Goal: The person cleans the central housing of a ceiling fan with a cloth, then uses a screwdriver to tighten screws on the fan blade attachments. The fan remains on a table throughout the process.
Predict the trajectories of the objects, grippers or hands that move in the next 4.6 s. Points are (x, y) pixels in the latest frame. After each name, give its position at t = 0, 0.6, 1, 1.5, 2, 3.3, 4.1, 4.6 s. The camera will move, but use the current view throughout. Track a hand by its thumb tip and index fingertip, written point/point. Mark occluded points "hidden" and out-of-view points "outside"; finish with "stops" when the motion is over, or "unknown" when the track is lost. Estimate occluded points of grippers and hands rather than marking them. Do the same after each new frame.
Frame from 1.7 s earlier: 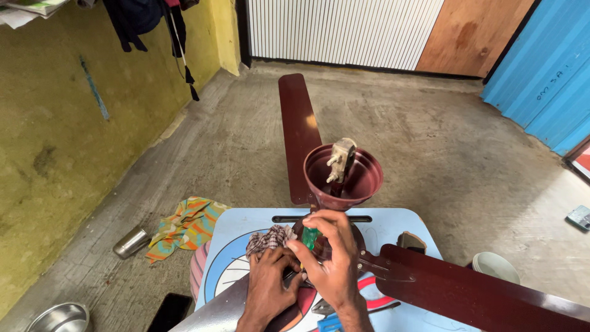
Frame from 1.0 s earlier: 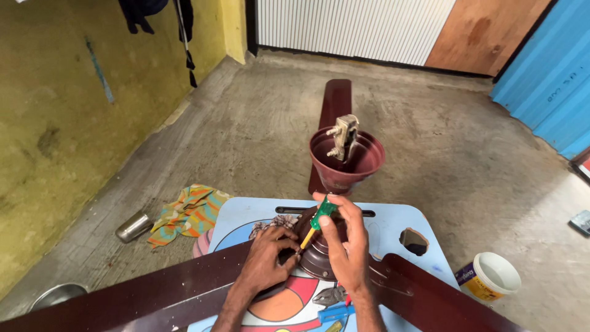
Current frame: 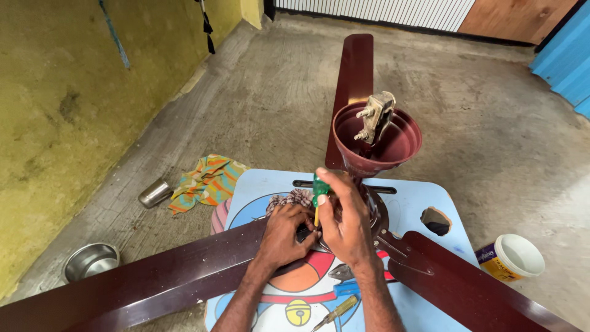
green-handled screwdriver with yellow shaft: (319, 198) (319, 198) (324, 197) (329, 202) (327, 201) (327, 200) (378, 211) (312, 212)
maroon fan blade: (143, 284) (152, 277) (158, 278) (162, 279) (198, 272) (213, 270) (211, 277) (188, 290)
left hand: (314, 237)/(310, 227) (313, 238)/(310, 228) (314, 237)/(313, 228) (313, 237)/(315, 224) (315, 237)/(312, 224) (314, 239)/(314, 226) (315, 220)/(311, 217) (293, 203)/(303, 208)
right hand: (321, 198)/(323, 170) (310, 203)/(322, 173) (321, 201)/(329, 176) (330, 202)/(339, 178) (314, 205)/(331, 179) (312, 208)/(331, 179) (382, 213)/(425, 190) (303, 212)/(304, 203)

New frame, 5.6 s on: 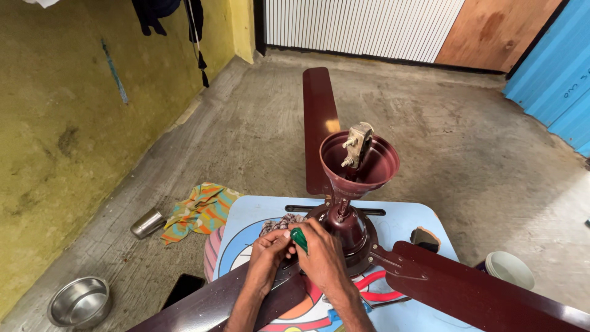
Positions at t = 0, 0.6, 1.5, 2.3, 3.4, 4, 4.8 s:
green-handled screwdriver with yellow shaft: (300, 240) (286, 215) (250, 212) (296, 221) (294, 208) stops
maroon fan blade: (212, 306) (170, 317) (202, 314) (202, 310) (219, 308) stops
brown and white checkered cloth: (278, 225) (278, 225) hidden (257, 226) (255, 239) stops
left hand: (287, 235)/(295, 236) (300, 249)/(290, 227) (279, 245)/(271, 236) (272, 243)/(273, 228) (298, 257)/(301, 250) (297, 256)/(301, 246) (295, 255)/(298, 246)
right hand: (296, 241)/(293, 229) (286, 221)/(288, 215) (260, 221)/(257, 214) (279, 217)/(279, 219) (279, 207)/(286, 200) (287, 200)/(290, 196) (286, 200)/(285, 198)

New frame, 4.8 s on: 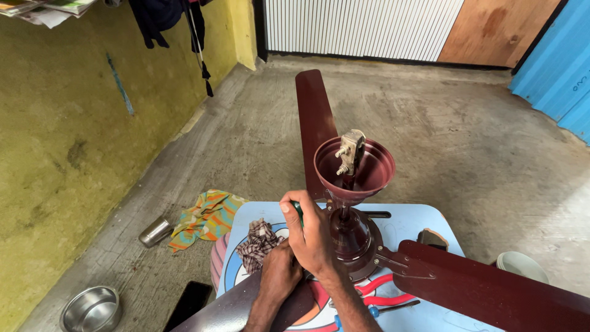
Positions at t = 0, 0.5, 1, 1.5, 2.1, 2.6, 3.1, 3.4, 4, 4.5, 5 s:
green-handled screwdriver with yellow shaft: (298, 211) (302, 204) (306, 204) (308, 207) (307, 221) (306, 232) (294, 221) (299, 207) (295, 212) (299, 220) (315, 214)
left hand: (299, 259)/(301, 250) (304, 258)/(305, 251) (307, 259)/(306, 252) (302, 262)/(303, 251) (306, 258)/(303, 251) (308, 259)/(303, 253) (306, 265)/(301, 246) (312, 260)/(301, 251) stops
right hand: (286, 205)/(285, 202) (290, 196)/(289, 200) (291, 192)/(292, 198) (296, 194)/(296, 197) (293, 197)/(294, 215) (299, 191)/(296, 202) (275, 208)/(284, 194) (286, 203)/(294, 191) (279, 204)/(288, 186) (293, 210)/(290, 192) (304, 207)/(315, 187)

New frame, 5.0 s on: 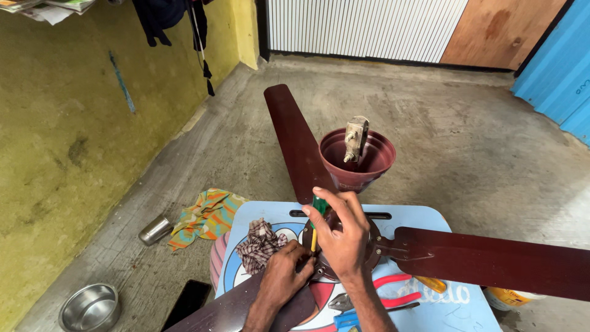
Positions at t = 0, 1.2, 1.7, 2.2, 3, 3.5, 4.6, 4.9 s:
green-handled screwdriver with yellow shaft: (317, 216) (310, 222) (317, 224) (326, 222) (337, 214) stops
maroon fan blade: (225, 312) (217, 318) outside (217, 319) (229, 310) stops
left hand: (312, 263)/(308, 257) (310, 265)/(311, 257) (318, 264)/(317, 256) (317, 264)/(319, 254) (310, 262)/(320, 255) (312, 264)/(321, 257) (313, 259)/(318, 253) (312, 260)/(319, 253)
right hand: (306, 209)/(317, 189) (305, 216)/(302, 191) (316, 224)/(311, 194) (320, 227)/(323, 194) (328, 218)/(346, 183) (327, 209)/(338, 178) (335, 208)/(339, 180) (329, 204)/(342, 179)

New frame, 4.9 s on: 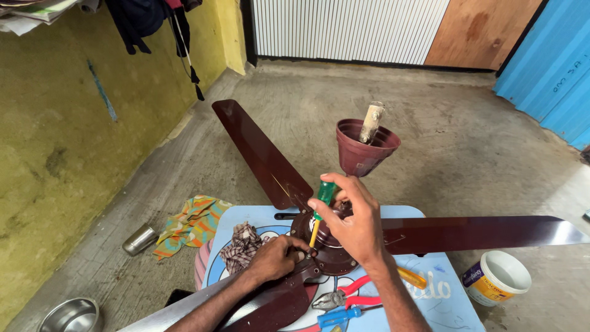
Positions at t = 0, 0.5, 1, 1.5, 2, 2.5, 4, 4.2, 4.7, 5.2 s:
green-handled screwdriver with yellow shaft: (321, 210) (312, 211) (312, 212) (314, 211) (313, 210) (317, 213) (318, 213) (316, 212) (315, 210) (339, 220)
maroon fan blade: (221, 314) (226, 315) (228, 313) (234, 311) (233, 312) (232, 314) outside outside outside outside
left hand: (302, 260)/(309, 252) (298, 259)/(309, 252) (299, 259)/(308, 252) (298, 258)/(306, 250) (296, 258)/(307, 251) (304, 256)/(307, 251) (306, 258)/(306, 252) (307, 257)/(307, 251) (307, 256)/(308, 251) (267, 264)/(271, 258)
right hand: (314, 203)/(326, 178) (311, 206)/(314, 180) (313, 209)/(317, 184) (313, 209)/(318, 179) (312, 211)/(315, 178) (308, 211)/(319, 181) (305, 216)/(327, 183) (314, 213)/(327, 182) (307, 209)/(322, 175) (348, 215)/(375, 181)

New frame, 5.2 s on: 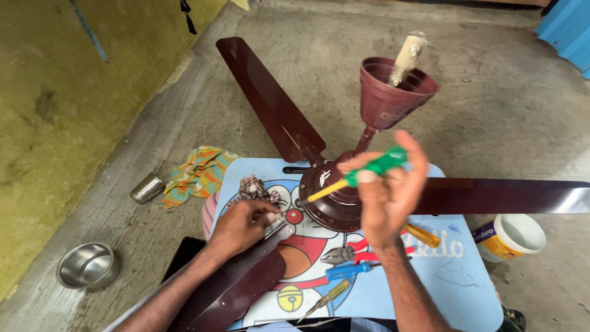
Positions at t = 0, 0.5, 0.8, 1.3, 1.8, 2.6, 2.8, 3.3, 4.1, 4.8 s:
green-handled screwdriver with yellow shaft: (355, 177) (282, 218) (288, 208) (347, 180) (359, 229) (316, 250) (335, 229) (318, 150) (319, 116) (326, 115)
maroon fan blade: (226, 290) (222, 298) (223, 291) (224, 258) (234, 249) (191, 260) (186, 251) stops
left hand: (272, 219)/(276, 214) (265, 218)/(267, 217) (277, 208)/(279, 207) (264, 163)/(262, 163) (238, 147)/(237, 149) (265, 148)/(253, 139) (280, 150)/(280, 141) (316, 171)/(318, 157) (318, 161)/(313, 158) (313, 168)/(313, 159)
right hand: (366, 172)/(401, 134) (271, 219)/(278, 209) (293, 210)/(293, 201) (331, 181)/(333, 174) (343, 231)/(343, 223) (315, 256)/(305, 243) (315, 230)/(314, 221) (307, 86)/(300, 97) (307, 95)/(319, 72) (315, 101)/(336, 69)

